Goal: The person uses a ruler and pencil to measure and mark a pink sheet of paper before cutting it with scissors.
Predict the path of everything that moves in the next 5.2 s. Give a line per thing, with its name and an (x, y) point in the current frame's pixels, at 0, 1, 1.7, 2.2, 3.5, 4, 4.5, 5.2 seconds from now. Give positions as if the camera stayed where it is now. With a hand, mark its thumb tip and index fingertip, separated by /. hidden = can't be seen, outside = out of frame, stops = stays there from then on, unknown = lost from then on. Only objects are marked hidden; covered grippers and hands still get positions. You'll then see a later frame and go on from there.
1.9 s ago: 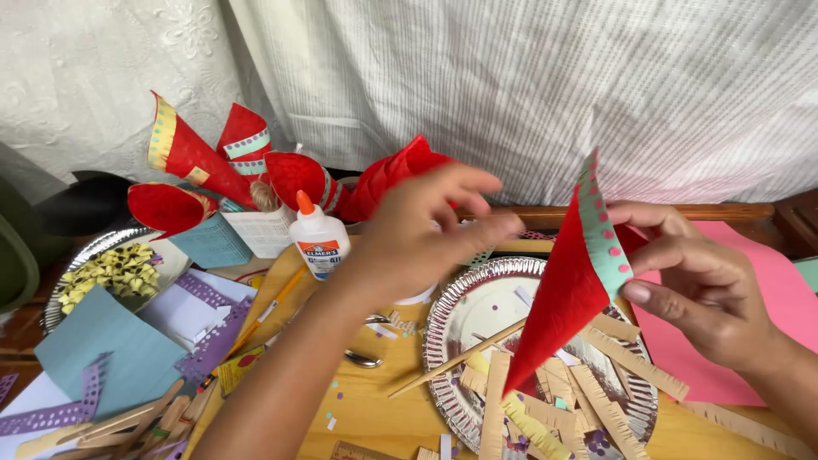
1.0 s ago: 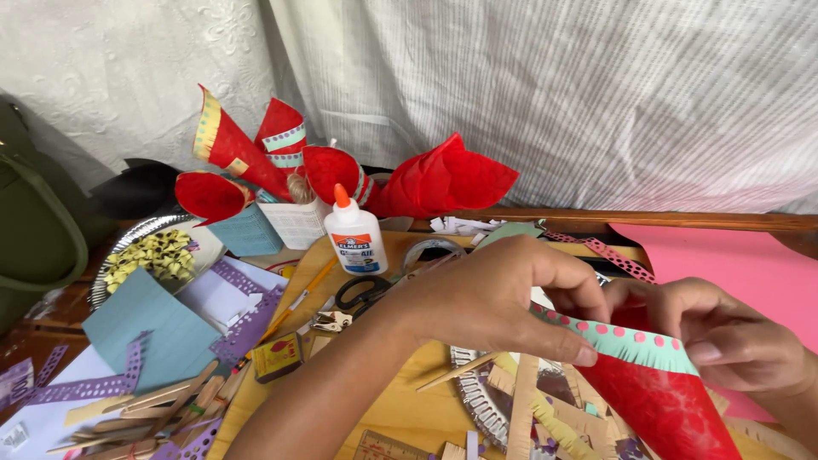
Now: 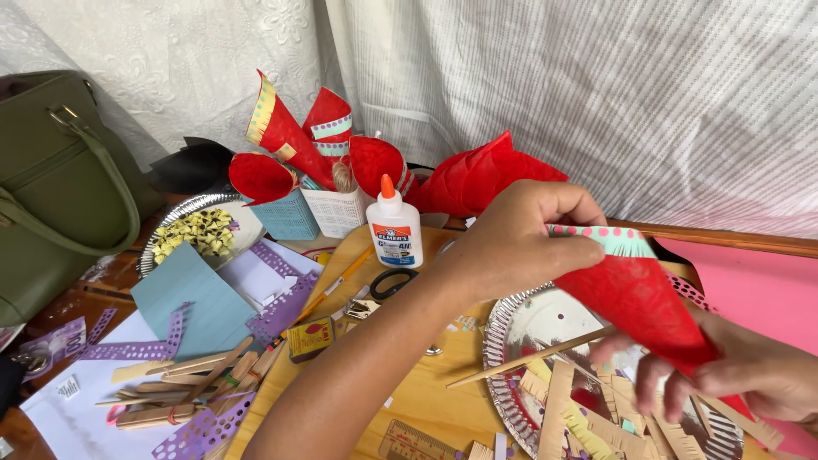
red paper cone with pink-dotted mint trim: (633, 294) (700, 261) (687, 256) (685, 257) (688, 270) (684, 268) stops
red paper cone with yellow fringe: (284, 134) (284, 134) (277, 131) (281, 109) (321, 89) (332, 93) (329, 98) (325, 89)
left hand: (591, 251)/(596, 250) (250, 32)/(244, 45) (268, 111)/(245, 112) (267, 61)/(260, 61) (318, 54)/(317, 55) (319, 77)/(329, 80) (306, 90)/(324, 88) (304, 89)/(312, 84)
right hand: (687, 390)/(605, 343) (703, 314)/(651, 263) (698, 284)/(651, 262) (698, 287)/(651, 265) (677, 323)/(636, 283) stops

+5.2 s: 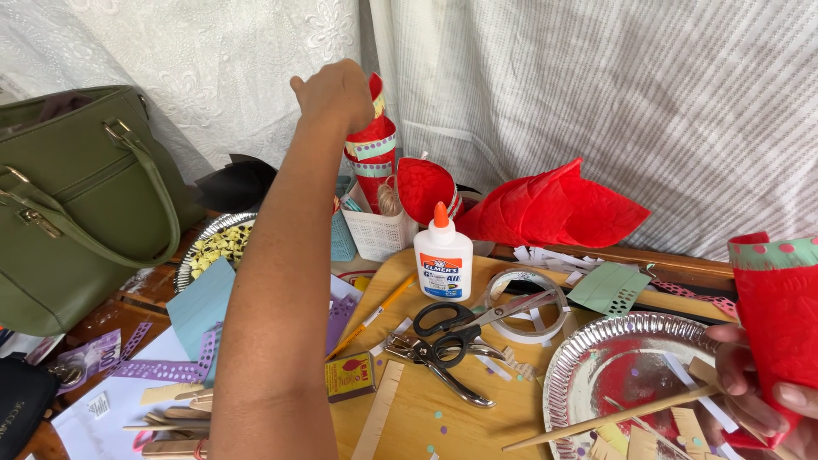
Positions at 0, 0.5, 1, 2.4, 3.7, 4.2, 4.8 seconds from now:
red paper cone with pink-dotted mint trim: (780, 322) (775, 323) (774, 324) (732, 299) (754, 288) (533, 191) (312, 93)
red paper cone with yellow fringe: (373, 109) (302, 92) (267, 94) (322, 144) stops
left hand: (350, 108)/(358, 103) (268, 47)/(275, 45) (230, 47)/(239, 50) outside/(797, 165) (742, 229)/(764, 239) unknown
right hand: (771, 387)/(713, 331) (773, 387)/(713, 330) (769, 389)/(711, 331) (706, 390)/(686, 354) (748, 365)/(816, 296) (734, 361)/(778, 282) (719, 350)/(740, 291)

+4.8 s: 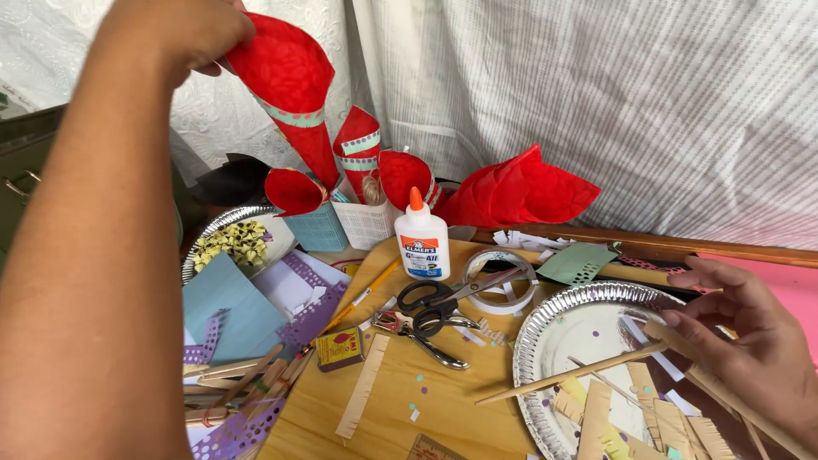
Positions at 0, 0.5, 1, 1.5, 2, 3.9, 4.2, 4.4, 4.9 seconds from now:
red paper cone with pink-dotted mint trim: (291, 96) (339, 134) (340, 153) (328, 149) (348, 143) stops
pink sheet of paper: (786, 287) (786, 287) (786, 287) (786, 287) (786, 287) outside outside outside outside
left hand: (236, 35)/(242, 36) (292, 91)/(304, 93) (306, 123)/(316, 117) (286, 123)/(302, 98) (306, 84)/(293, 70) unknown
right hand: (671, 318)/(690, 264) (662, 322)/(670, 279) (654, 321)/(659, 284) (651, 323)/(655, 287) (658, 326)/(659, 287) outside outside outside outside

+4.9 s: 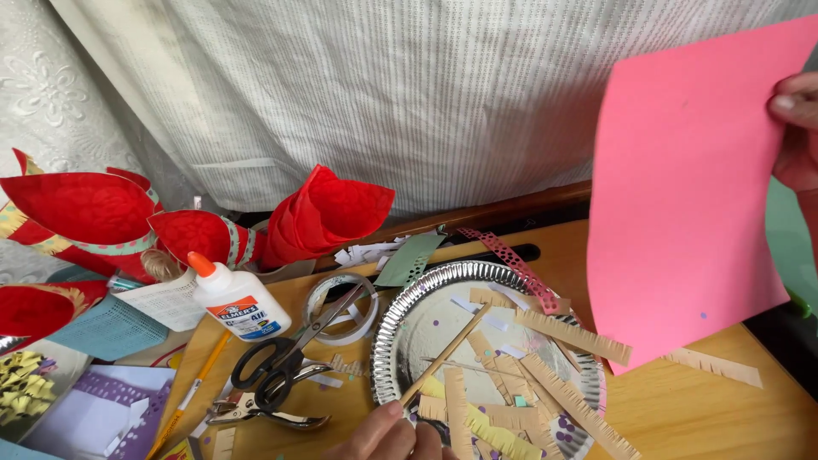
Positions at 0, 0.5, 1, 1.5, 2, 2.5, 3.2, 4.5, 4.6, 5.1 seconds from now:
pink sheet of paper: (690, 198) (726, 164) (673, 164) (694, 111) (672, 164) (769, 142) outside (725, 169) (704, 171) (679, 167)
left hand: (455, 456)/(423, 451) (440, 422)/(432, 420) (431, 414)/(424, 414) (415, 292)/(423, 280) (588, 140)/(546, 153) (544, 207)/(545, 188) (555, 151)/(567, 143) (702, 132)/(683, 23) (698, 136)/(681, 23) (679, 133)/(672, 21)
right hand: (770, 108)/(805, 122) (805, 37)/outside outside outside (765, 43)/(754, 46) outside outside (702, 139)/(690, 117) (696, 139)/(688, 127) (682, 130)/(679, 130)

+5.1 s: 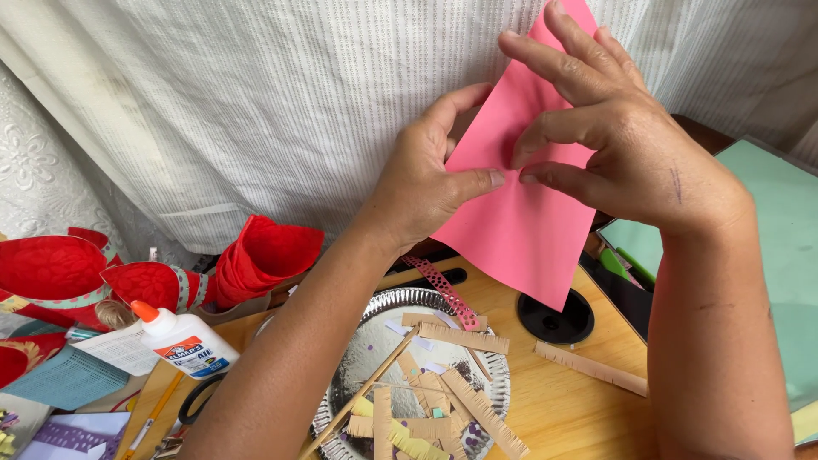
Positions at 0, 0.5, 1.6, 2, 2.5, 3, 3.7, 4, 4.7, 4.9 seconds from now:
pink sheet of paper: (524, 198) (516, 194) (573, 145) (541, 196) hidden hidden (589, 170) (542, 188) (354, 359) (383, 330)
silver paper plate holding paper strips and a stick: (412, 381) (412, 381) (412, 381) (412, 381) (412, 381) (413, 378) (428, 379) (398, 417) stops
left hand: (516, 171)/(503, 84) (502, 169)/(488, 81) (523, 70)/(535, 49) (439, 146)/(425, 80) (302, 325)/(313, 308) (313, 399)/(318, 398) (333, 391)/(347, 397) (280, 342)/(293, 340) (219, 345)/(217, 332) (210, 348)/(209, 335)
right hand: (525, 168)/(521, 168) (528, 161)/(536, 164) (639, 52)/(626, 48) (548, 106)/(533, 107) unknown

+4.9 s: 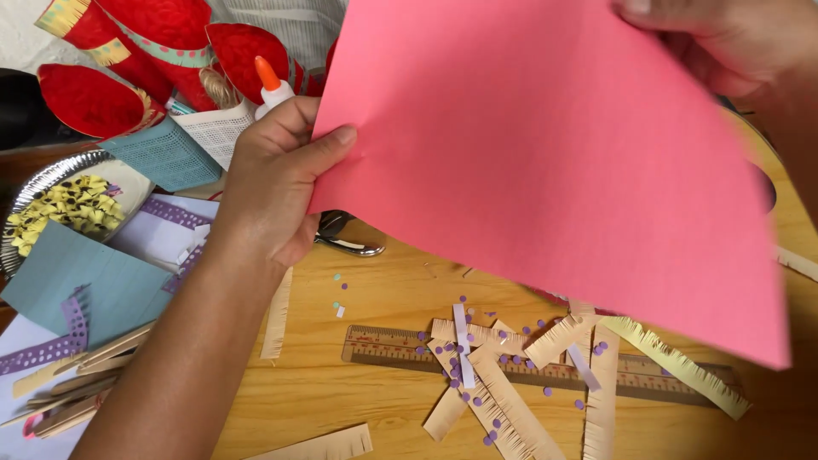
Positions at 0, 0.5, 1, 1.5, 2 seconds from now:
pink sheet of paper: (543, 160) (521, 95) (498, 115) (477, 128) (466, 128)
left hand: (352, 131)/(349, 116) (303, 137)/(289, 123) (338, 180)/(330, 156) (346, 189)/(339, 171) (334, 187)/(321, 170)
right hand: (631, 8)/outside (652, 244)/(618, 212) (535, 408)/(512, 377) (614, 298)/(594, 275) (665, 301)/(637, 272)

